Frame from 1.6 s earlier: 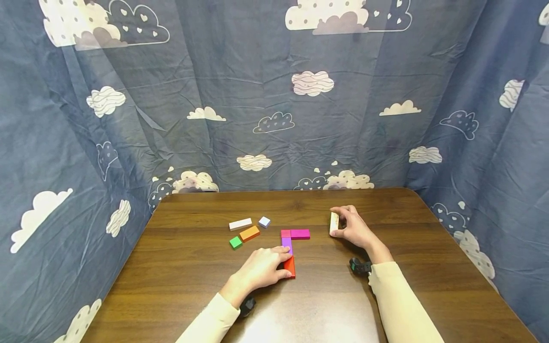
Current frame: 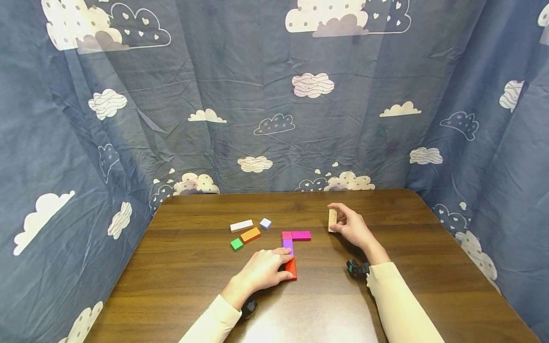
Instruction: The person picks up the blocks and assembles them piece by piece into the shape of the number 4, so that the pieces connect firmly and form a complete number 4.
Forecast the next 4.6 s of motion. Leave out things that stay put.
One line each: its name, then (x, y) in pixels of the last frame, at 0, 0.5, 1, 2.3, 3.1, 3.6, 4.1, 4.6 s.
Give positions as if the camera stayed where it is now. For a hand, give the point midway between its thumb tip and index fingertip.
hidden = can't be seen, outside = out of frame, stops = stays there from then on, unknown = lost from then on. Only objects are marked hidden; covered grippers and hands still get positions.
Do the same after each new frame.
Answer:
tan wooden block: (332, 220) (328, 215) (317, 212) (287, 216) (284, 222) stops
right hand: (337, 216) (333, 210) (322, 207) (292, 211) (292, 216) stops

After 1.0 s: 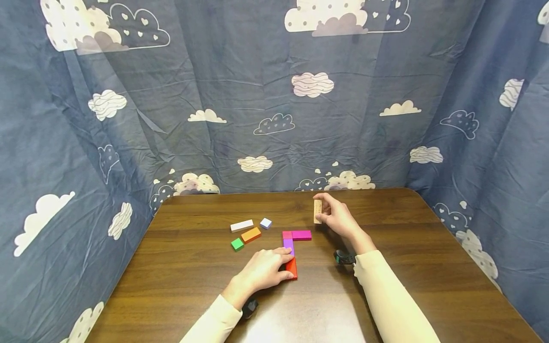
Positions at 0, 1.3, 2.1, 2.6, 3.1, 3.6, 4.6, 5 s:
tan wooden block: (317, 212) (287, 216) (285, 221) stops
right hand: (322, 206) (293, 211) (292, 216) stops

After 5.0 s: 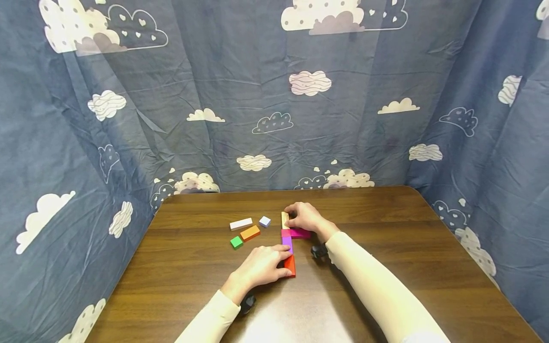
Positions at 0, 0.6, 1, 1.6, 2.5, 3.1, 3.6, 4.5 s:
left hand: (300, 261) (298, 253) (284, 240) (258, 229) (261, 232) (262, 232) (261, 232) (269, 233)
right hand: (293, 217) (292, 214) (296, 215) (304, 238) (304, 247) stops

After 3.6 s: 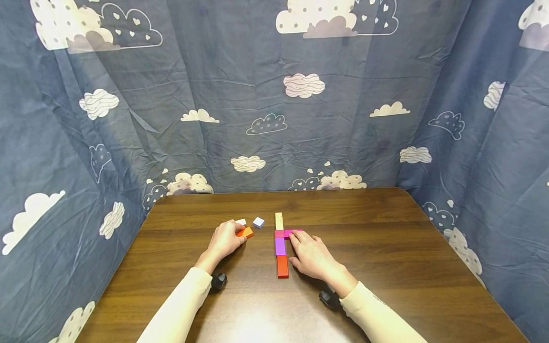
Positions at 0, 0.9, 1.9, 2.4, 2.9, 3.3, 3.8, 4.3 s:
orange block: (244, 232) (253, 234) (266, 234) stops
left hand: (255, 233) (263, 234) (276, 234) (276, 233) (276, 234) (276, 234) (278, 231) (268, 223)

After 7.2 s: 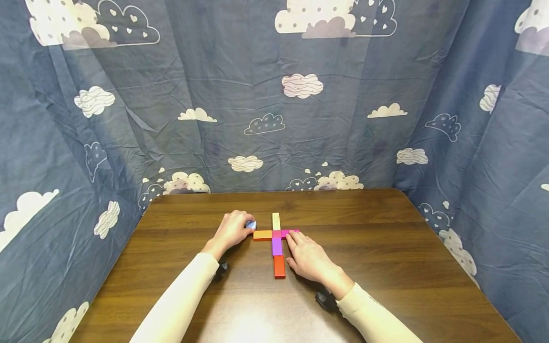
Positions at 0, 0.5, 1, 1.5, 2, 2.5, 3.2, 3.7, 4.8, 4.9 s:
left hand: (263, 225) (259, 228) (258, 234) (260, 237) (260, 236) (261, 236) (261, 235) (261, 234) (239, 219) (238, 220)

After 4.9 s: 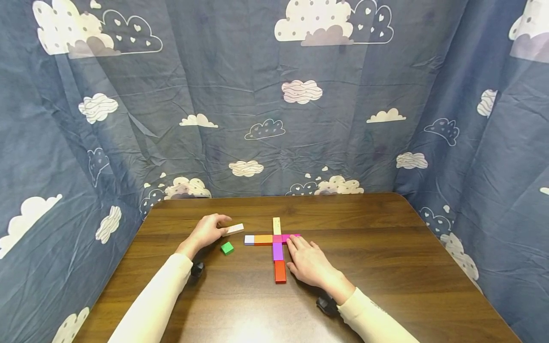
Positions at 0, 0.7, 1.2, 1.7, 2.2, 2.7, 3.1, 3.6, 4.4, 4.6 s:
long white block: (233, 230) (234, 229) (233, 230) (234, 229) (234, 229) (234, 230) (235, 231) (238, 228) (243, 228) (245, 228)

